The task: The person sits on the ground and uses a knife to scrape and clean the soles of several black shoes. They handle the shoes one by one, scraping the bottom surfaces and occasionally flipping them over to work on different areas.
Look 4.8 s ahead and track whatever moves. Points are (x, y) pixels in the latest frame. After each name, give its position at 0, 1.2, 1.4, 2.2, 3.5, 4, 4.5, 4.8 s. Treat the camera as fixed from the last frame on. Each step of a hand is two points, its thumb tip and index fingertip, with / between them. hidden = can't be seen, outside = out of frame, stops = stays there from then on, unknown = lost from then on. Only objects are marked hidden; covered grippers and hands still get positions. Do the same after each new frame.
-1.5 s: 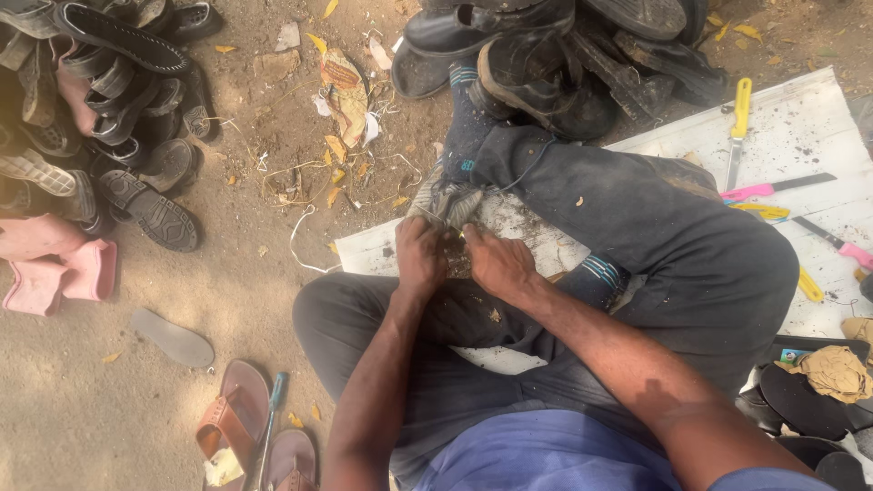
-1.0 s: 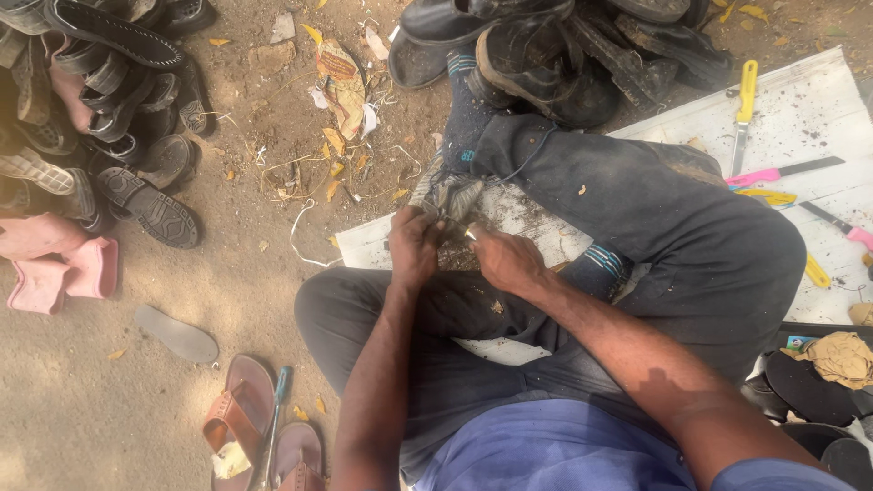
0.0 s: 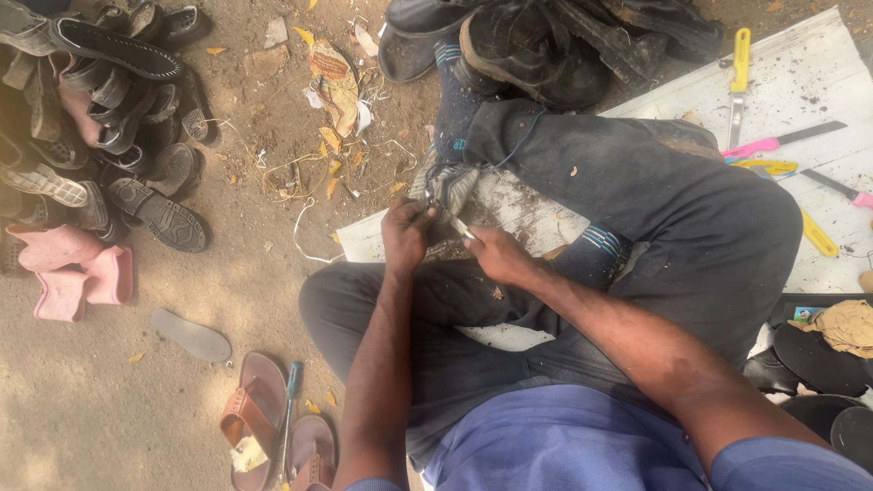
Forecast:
yellow-handled knife: (462, 228) (481, 250) (477, 242) (480, 258) (459, 284) (487, 285) (522, 318) (530, 311)
worn gray sneaker upper: (449, 191) (455, 190) (457, 189) (461, 199) (466, 208) (471, 211) (484, 218) (449, 238)
left hand: (432, 212)/(433, 207) (453, 219)/(448, 211) (456, 222)/(452, 213) (457, 224)/(459, 223) (435, 214)/(442, 214) (447, 243)/(464, 223) (496, 280)/(498, 276) (510, 268)/(518, 262)
right hand: (465, 240)/(472, 248) (486, 262)/(479, 266) (477, 247)/(475, 256) (473, 268)/(478, 275) (450, 297)/(454, 293) (492, 310)/(501, 318) (529, 339)/(535, 349) (533, 329)/(545, 325)

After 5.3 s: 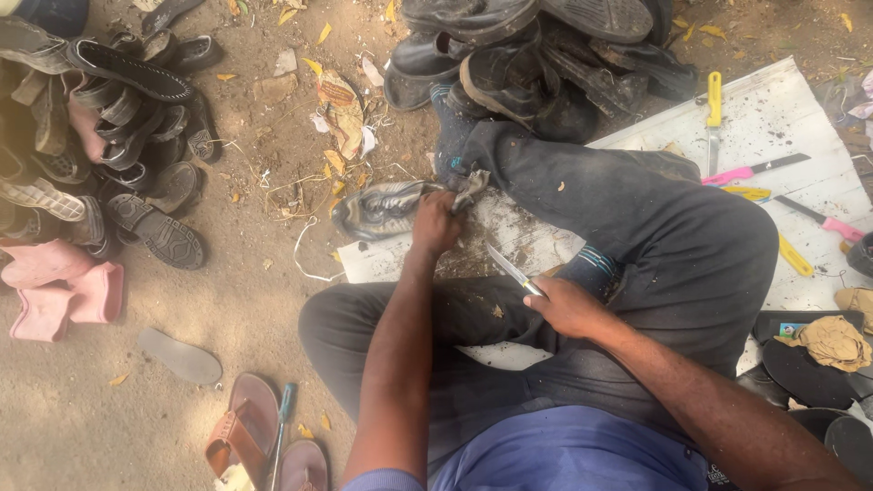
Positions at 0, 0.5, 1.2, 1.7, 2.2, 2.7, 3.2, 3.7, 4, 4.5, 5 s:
yellow-handled knife: (518, 277) (497, 231) (492, 245) (496, 242) (480, 249) (464, 241) (475, 249) (475, 208) (480, 209) (469, 226) (462, 235)
worn gray sneaker upper: (398, 209) (406, 192) (405, 188) (405, 185) (406, 188) (403, 187) (396, 192) (422, 184) stops
left hand: (467, 203)/(459, 205) (469, 193)/(461, 205) (467, 191)/(465, 195) (461, 197)/(460, 195) (460, 196)/(458, 197) (446, 186)/(445, 183) (431, 216)/(437, 210) (442, 193)/(430, 203) (441, 198)/(436, 198) stops
right hand: (527, 299)/(536, 297) (501, 247)/(506, 259) (495, 263)/(497, 265) (500, 268)/(506, 262) (477, 263)/(481, 265) (459, 252)/(465, 255) (479, 265)/(486, 260) (481, 226)/(489, 224) (486, 224)/(492, 233) (469, 238)/(467, 243) (465, 248)/(469, 258)

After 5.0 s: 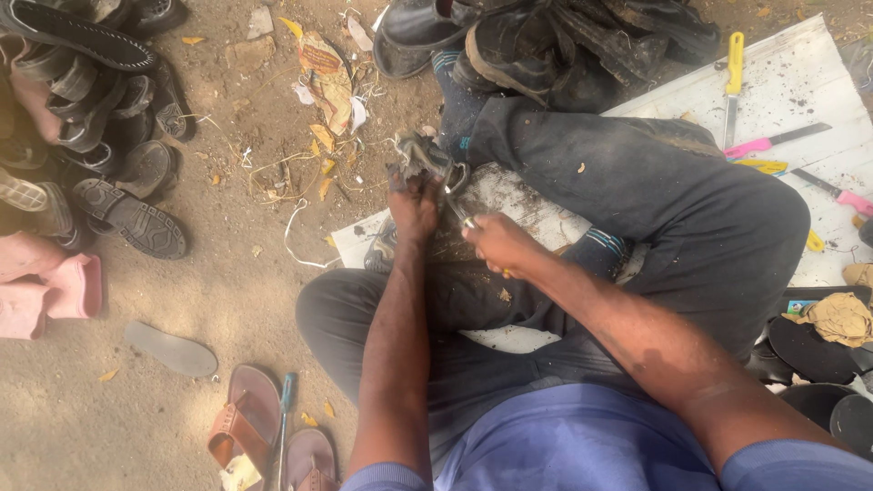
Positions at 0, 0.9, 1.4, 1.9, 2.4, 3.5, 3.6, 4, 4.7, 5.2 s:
yellow-handled knife: (464, 218) (454, 212) (448, 229) (489, 237) (484, 205) (473, 223) (472, 230) (479, 247) (476, 247) (475, 266)
left hand: (439, 174)/(436, 176) (423, 169)/(427, 181) (414, 167)/(420, 179) (431, 157)/(429, 157) (446, 182)/(439, 172) (444, 181)/(437, 163) (442, 184)/(435, 162) (438, 183)/(430, 160) (435, 186)/(423, 160) (429, 181)/(418, 159)
right hand: (468, 232)/(471, 243) (453, 221)/(459, 230) (442, 237)/(449, 235) (485, 250)/(492, 238) (491, 226)/(493, 220) (472, 236)/(477, 227) (476, 248)/(480, 246) (481, 267)/(484, 257) (482, 263)/(487, 262) (473, 287)/(476, 282)

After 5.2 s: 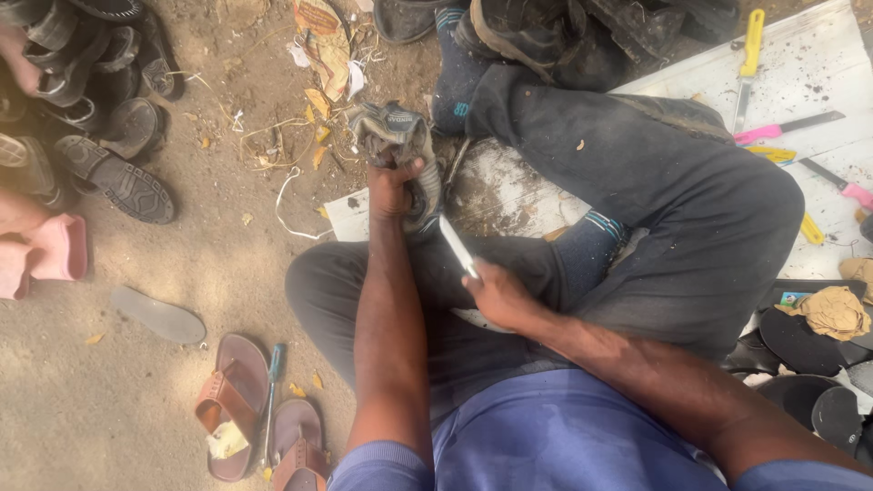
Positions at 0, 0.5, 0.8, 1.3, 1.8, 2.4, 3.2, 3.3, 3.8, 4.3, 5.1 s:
yellow-handled knife: (461, 252) (489, 277) (477, 273) (472, 193) (462, 187) (470, 221) (468, 205) (470, 204) (481, 230) stops
worn gray sneaker upper: (401, 150) (430, 153) (420, 134) (404, 124) (407, 125) (386, 126) (377, 128) (372, 129) (373, 133) (395, 137) (377, 171)
dark sneaker sole: hidden hidden hidden hidden (438, 185) (433, 171) (436, 156) (435, 151) (443, 162) (445, 142) (449, 164)
left hand: (417, 164)/(407, 142) (462, 191)/(401, 150) (460, 173)/(396, 144) (437, 154)/(392, 132) (432, 158)/(393, 134) (411, 170)/(385, 136) (419, 171)/(402, 150) (416, 164)/(404, 161) (424, 152)/(362, 144) (470, 203)/(472, 191) (458, 206)/(456, 190)
right hand: (458, 274)/(462, 269) (498, 298)/(500, 298) (499, 308)/(496, 301) (485, 214)/(489, 214) (462, 196)/(460, 183) (475, 234)/(476, 230) (468, 220)/(472, 230) (467, 221)/(470, 226) (482, 247)/(483, 255) (480, 251)/(485, 256) (487, 236)/(482, 236)

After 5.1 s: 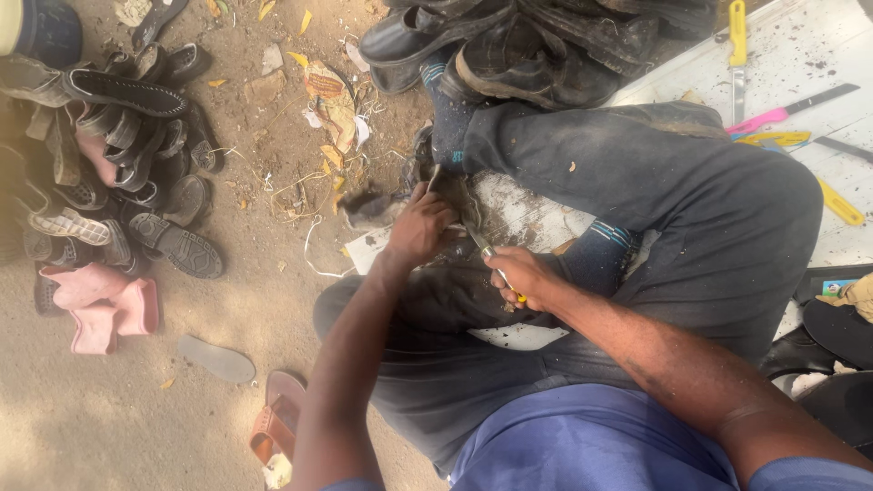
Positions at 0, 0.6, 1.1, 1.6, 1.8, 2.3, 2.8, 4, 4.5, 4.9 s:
yellow-handled knife: (490, 254) (490, 253) (490, 249) (474, 243) (468, 264) (461, 266) (447, 210) (423, 192) (434, 204) (429, 206)
worn gray sneaker upper: (379, 209) (392, 229) (390, 238) (395, 242) (394, 244) (393, 214) (397, 220) (397, 225) (401, 228) (402, 235)
dark sneaker sole: (447, 194) (448, 201) (440, 211) (437, 210) (443, 210) (416, 185) stops
left hand: (459, 233)/(456, 218) (478, 224)/(469, 215) (473, 225)/(463, 213) (468, 215)/(459, 208) (465, 223)/(458, 215) (428, 252)/(413, 254) (413, 195)/(398, 187) (398, 180)/(394, 188) (397, 188)/(389, 195) (400, 207)/(392, 214)
right hand: (489, 259)/(485, 259) (488, 261)/(498, 281) (483, 259)/(496, 272) (464, 266)/(462, 267) (454, 274)/(450, 282) (470, 289)/(482, 287) (458, 229)/(454, 196) (438, 210)/(430, 186) (454, 224)/(445, 204) (455, 231)/(440, 211)

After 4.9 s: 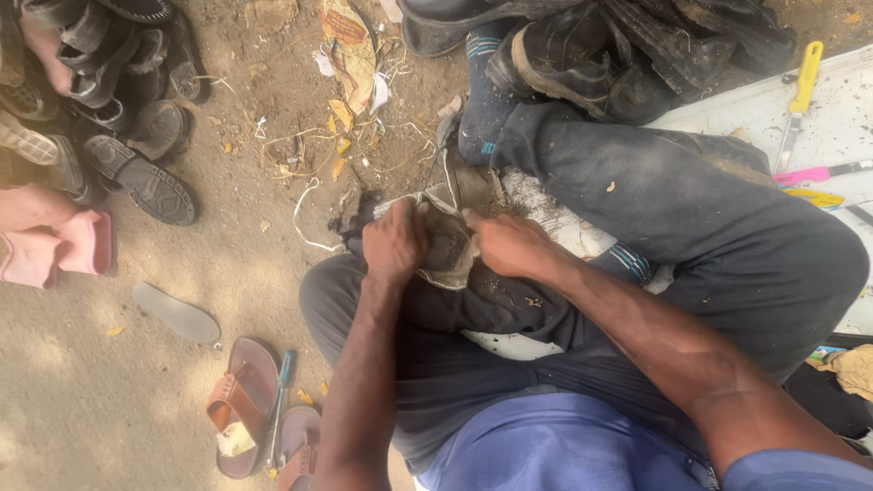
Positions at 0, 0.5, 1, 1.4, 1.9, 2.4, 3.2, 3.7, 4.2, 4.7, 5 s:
yellow-handled knife: (457, 210) (466, 234) (493, 240) (515, 245) (470, 237) (481, 228) (472, 221) (464, 216) (468, 220) (469, 218) (485, 203)
worn gray sneaker upper: (426, 240) (432, 264) (445, 315) (356, 213) (386, 212) (387, 210) (351, 180) (238, 8) outside hidden hidden
dark sneaker sole: (471, 184) (471, 184) (471, 184) (471, 184) (471, 184) (471, 184) (471, 184) (471, 184) (471, 184) (432, 198) (384, 182)
left hand: (428, 209)/(416, 214) (442, 241)/(430, 243) (431, 297)/(416, 303) (381, 168)/(373, 186) (436, 196)/(419, 170) (443, 184)/(414, 171) (337, 163)/(328, 160) (196, 22)/(158, 7) outside (403, 229)/(385, 233) (336, 190)/(339, 205)
right hand: (483, 243)/(468, 216) (492, 259)/(477, 233) (568, 324)/(529, 290) (532, 261)/(518, 243) (487, 257)/(480, 232) (493, 251)/(492, 228) (488, 245)/(484, 217) (484, 240)/(480, 216) (490, 247)/(486, 219) (486, 240)/(478, 211) (500, 230)/(497, 200)

